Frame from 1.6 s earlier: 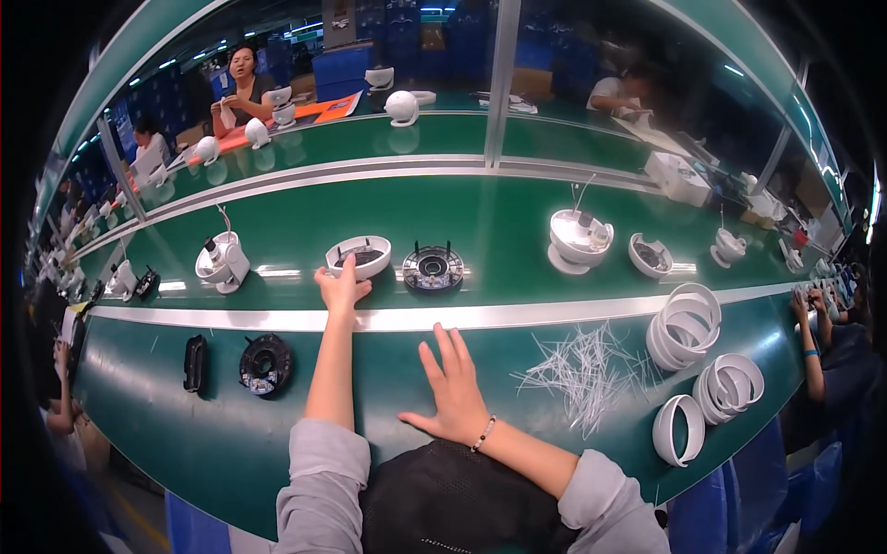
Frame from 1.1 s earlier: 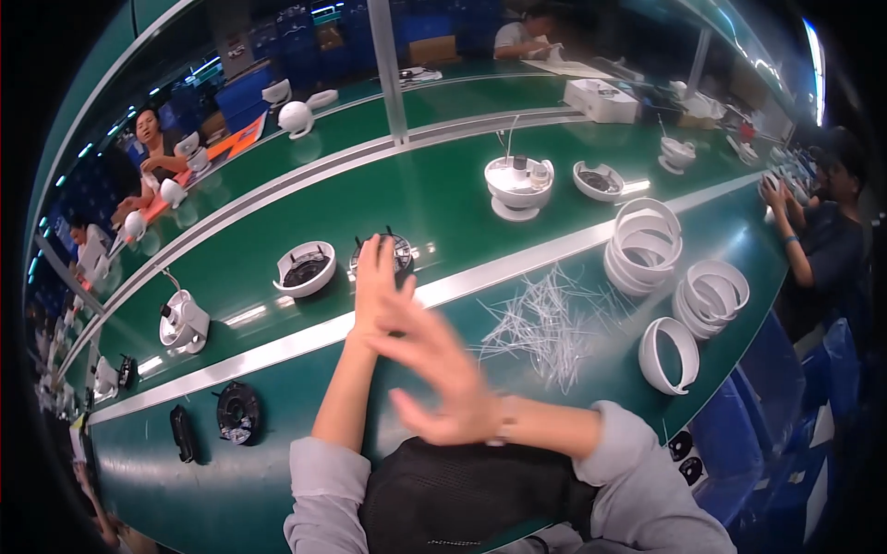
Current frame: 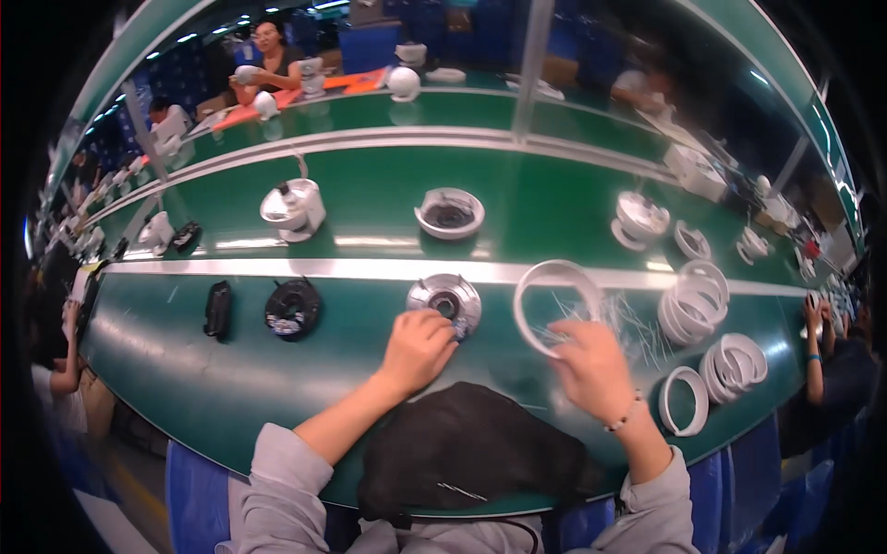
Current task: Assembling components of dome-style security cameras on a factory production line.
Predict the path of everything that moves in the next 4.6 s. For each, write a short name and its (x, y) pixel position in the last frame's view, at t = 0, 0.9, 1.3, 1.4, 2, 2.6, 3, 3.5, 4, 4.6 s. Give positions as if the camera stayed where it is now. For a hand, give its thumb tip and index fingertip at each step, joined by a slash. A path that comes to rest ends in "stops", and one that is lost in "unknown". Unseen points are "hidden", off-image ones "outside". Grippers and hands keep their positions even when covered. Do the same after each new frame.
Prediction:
black disc with circuit board: (443, 306) (399, 313) (369, 290) (357, 283) (333, 274) (321, 277) (328, 287) (315, 320) (297, 331) (273, 320)
white plastic ring: (559, 307) (450, 313) (432, 287) (418, 295) (424, 364) (392, 334) (408, 289) (351, 317) (303, 329) (297, 323)
left hand: (452, 346)/(452, 333) (400, 307)/(394, 284) (370, 299)/(347, 276) (360, 296)/(333, 269) (343, 291)/(315, 267) (327, 287)/(308, 264) (330, 297)/(316, 269) (297, 309)/(351, 310) (287, 297)/(337, 310) (258, 290)/(320, 300)
right hand: (567, 363)/(566, 353) (442, 348)/(449, 330) (433, 335)/(433, 332) (434, 344)/(430, 340) (414, 368)/(430, 298) (395, 378)/(394, 289) (376, 320)/(445, 255) (331, 348)/(384, 274) (308, 387)/(318, 276) (274, 358)/(322, 280)

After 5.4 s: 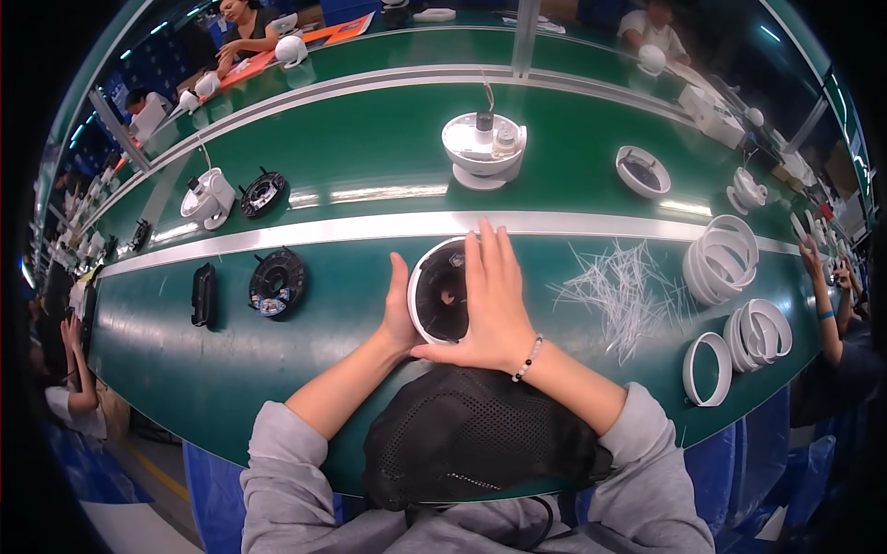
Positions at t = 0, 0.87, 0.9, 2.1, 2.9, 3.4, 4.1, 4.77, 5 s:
black disc with circuit board: (446, 292) (426, 301) (421, 301) (452, 288) (441, 290) (431, 291) (454, 259) (467, 251) (434, 226)
white plastic ring: (446, 289) (425, 298) (420, 298) (452, 294) (442, 297) (433, 292) (454, 267) (470, 257) (434, 226)
left hand: (387, 250)/(464, 255) (411, 255)/(446, 263) (410, 255)/(448, 262) (417, 265)/(419, 259) (419, 268)/(416, 253) (419, 267)/(413, 253) (437, 268)/(433, 259) (461, 286)/(450, 264) (396, 214)/(404, 232)
right hand: (427, 346)/(476, 233) (413, 344)/(437, 241) (411, 342)/(437, 239) (486, 238)/(488, 261) (468, 247)/(469, 254) (454, 276)/(468, 250) (499, 214)/(477, 242) (548, 211)/(509, 207) (525, 212)/(478, 220)

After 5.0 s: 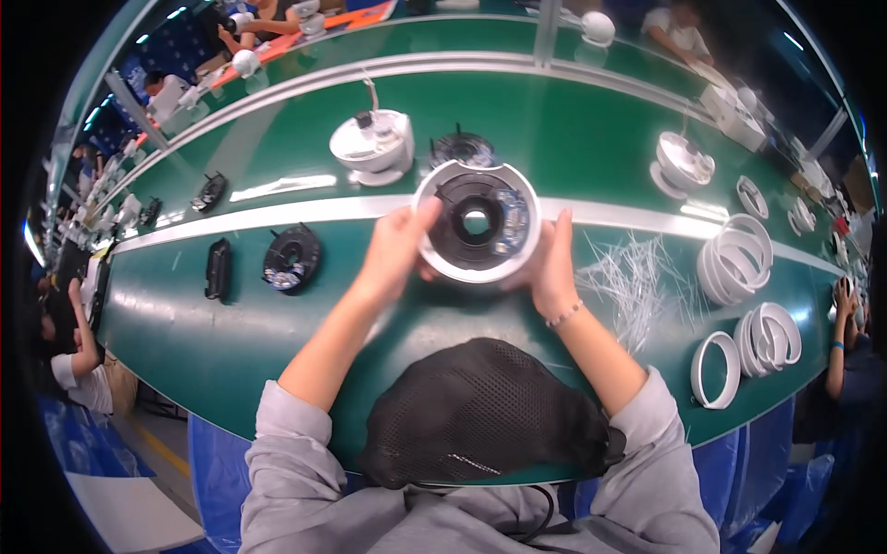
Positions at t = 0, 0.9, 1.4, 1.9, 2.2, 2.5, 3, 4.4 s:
black disc with circuit board: (477, 222) (292, 173) stops
white plastic ring: (477, 222) (292, 173) stops
black disc with circuit board: (462, 150) (462, 150) (478, 156) (545, 167) (543, 174) (493, 200) (444, 249) (439, 269)
white plastic ring: (715, 370) (715, 370) (706, 398) (707, 390) (733, 401) (649, 324) (477, 245) (433, 278)
left hand: (438, 208)/(445, 224) (261, 95)/(239, 82) (525, 163)/(521, 132) (558, 186)/(538, 133) (559, 164)/(544, 142) (449, 180)/(440, 165) (420, 257)/(407, 222) (367, 236)/(442, 239)
right hand: (567, 211)/(519, 215) (689, 421)/(722, 402) (672, 428)/(731, 394) (688, 418)/(752, 386) (698, 418)/(777, 390) (605, 405)/(685, 265) (447, 282)/(510, 207) (394, 328)/(486, 219)

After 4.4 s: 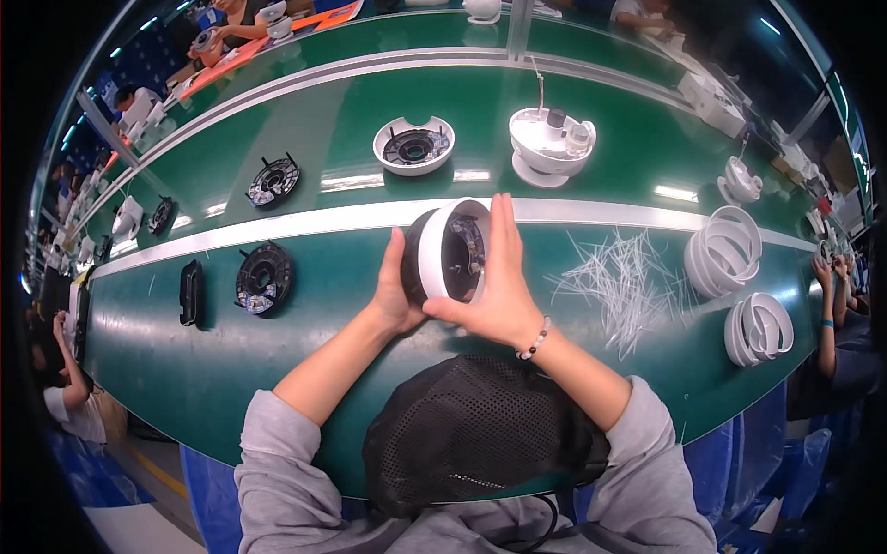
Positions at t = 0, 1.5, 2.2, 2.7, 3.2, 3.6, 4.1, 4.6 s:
black disc with circuit board: (446, 258) (447, 254) (421, 241) (379, 222) (350, 219) (281, 232) (254, 244) (238, 254)
white plastic ring: (456, 258) (456, 254) (509, 234) (467, 274) (460, 264) (409, 267) (385, 275) (300, 250)
left hand: (389, 220)/(456, 223) (396, 217)/(461, 222) (377, 206)/(443, 205) (340, 199)/(398, 187) (329, 196)/(386, 183) (288, 204)/(348, 185) (265, 206)/(329, 190) unknown
right hand: (422, 309)/(503, 200) (502, 221)/(503, 213) (529, 202)/(524, 191) (519, 292)/(509, 251) (469, 305)/(437, 223) (407, 328)/(412, 219) (405, 321)/(381, 209) (284, 300)/(339, 196)

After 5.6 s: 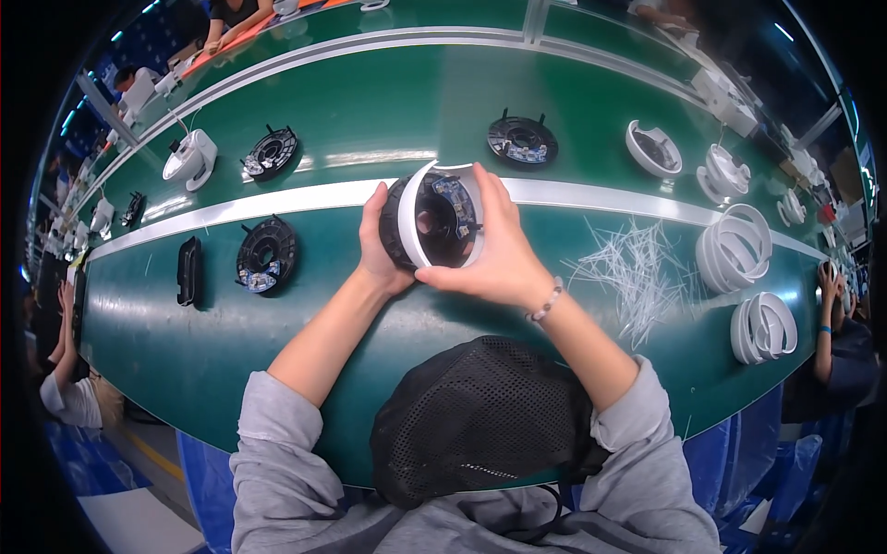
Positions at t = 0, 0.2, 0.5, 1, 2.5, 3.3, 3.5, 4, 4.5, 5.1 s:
black disc with circuit board: (430, 220) (434, 226) (418, 227) (405, 234) (368, 249) (388, 247) (346, 237) (338, 296) (340, 303) (332, 294)
white plastic ring: (441, 217) (447, 219) (445, 217) (403, 234) (368, 254) (391, 257) (347, 239) (338, 297) (341, 304) (332, 292)
black disc with circuit board: (521, 141) (521, 141) (521, 141) (521, 141) (521, 141) (521, 141) (521, 141) (484, 123) (217, 242) (189, 262)
left hand: (380, 179)/(444, 181) (388, 181)/(447, 186) (370, 185)/(432, 183) (339, 188)/(427, 188) (336, 234)/(393, 205) (353, 202)/(343, 212) (303, 198)/(304, 219) (298, 259)/(308, 275) (304, 258)/(326, 267) (298, 251)/(317, 267)
right hand: (431, 275)/(486, 166) (435, 276)/(478, 167) (427, 267)/(474, 171) (395, 294)/(447, 175) (368, 299)/(404, 171) (439, 205)/(446, 227) (503, 138)/(544, 122) (469, 171)/(507, 94) (249, 274)/(239, 192) (291, 131)/(328, 103)

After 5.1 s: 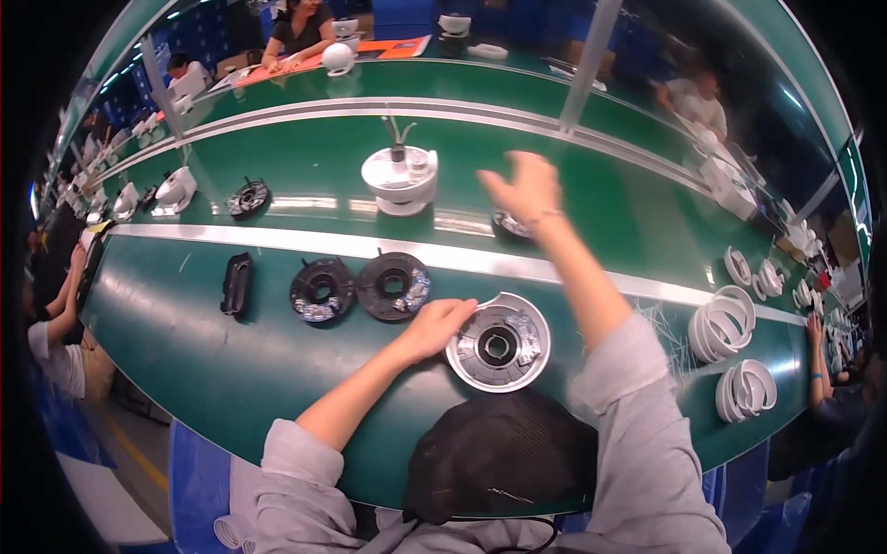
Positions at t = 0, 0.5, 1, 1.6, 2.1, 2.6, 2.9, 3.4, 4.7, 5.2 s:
black disc with circuit board: (498, 345) (519, 342) (505, 316) (481, 325) (525, 290) (517, 299) (511, 295) (464, 291) (350, 235) (382, 169)
white plastic ring: (498, 343) (522, 343) (508, 312) (478, 329) (522, 292) (514, 299) (509, 295) (462, 291) (350, 235) (382, 169)
black disc with circuit board: (516, 220) (549, 208) (278, 347) (278, 331) stops
left hand: (475, 302)/(474, 319) (495, 300)/(486, 323) (480, 306)/(475, 322) (449, 290)/(452, 306) (478, 246)/(538, 254) (469, 247)/(534, 258) (473, 266)/(523, 264) (441, 287)/(485, 267) (306, 221)/(322, 226) (367, 167)/(379, 181)
right hand: (480, 190)/(508, 175) (555, 206)/(567, 191) (297, 332)/(293, 302) (468, 368)/(503, 256) (499, 351)/(577, 242) (490, 351)/(566, 247) (481, 349)/(559, 243) (428, 340)/(523, 246) (394, 238)/(380, 282) (736, 415)/(750, 398)

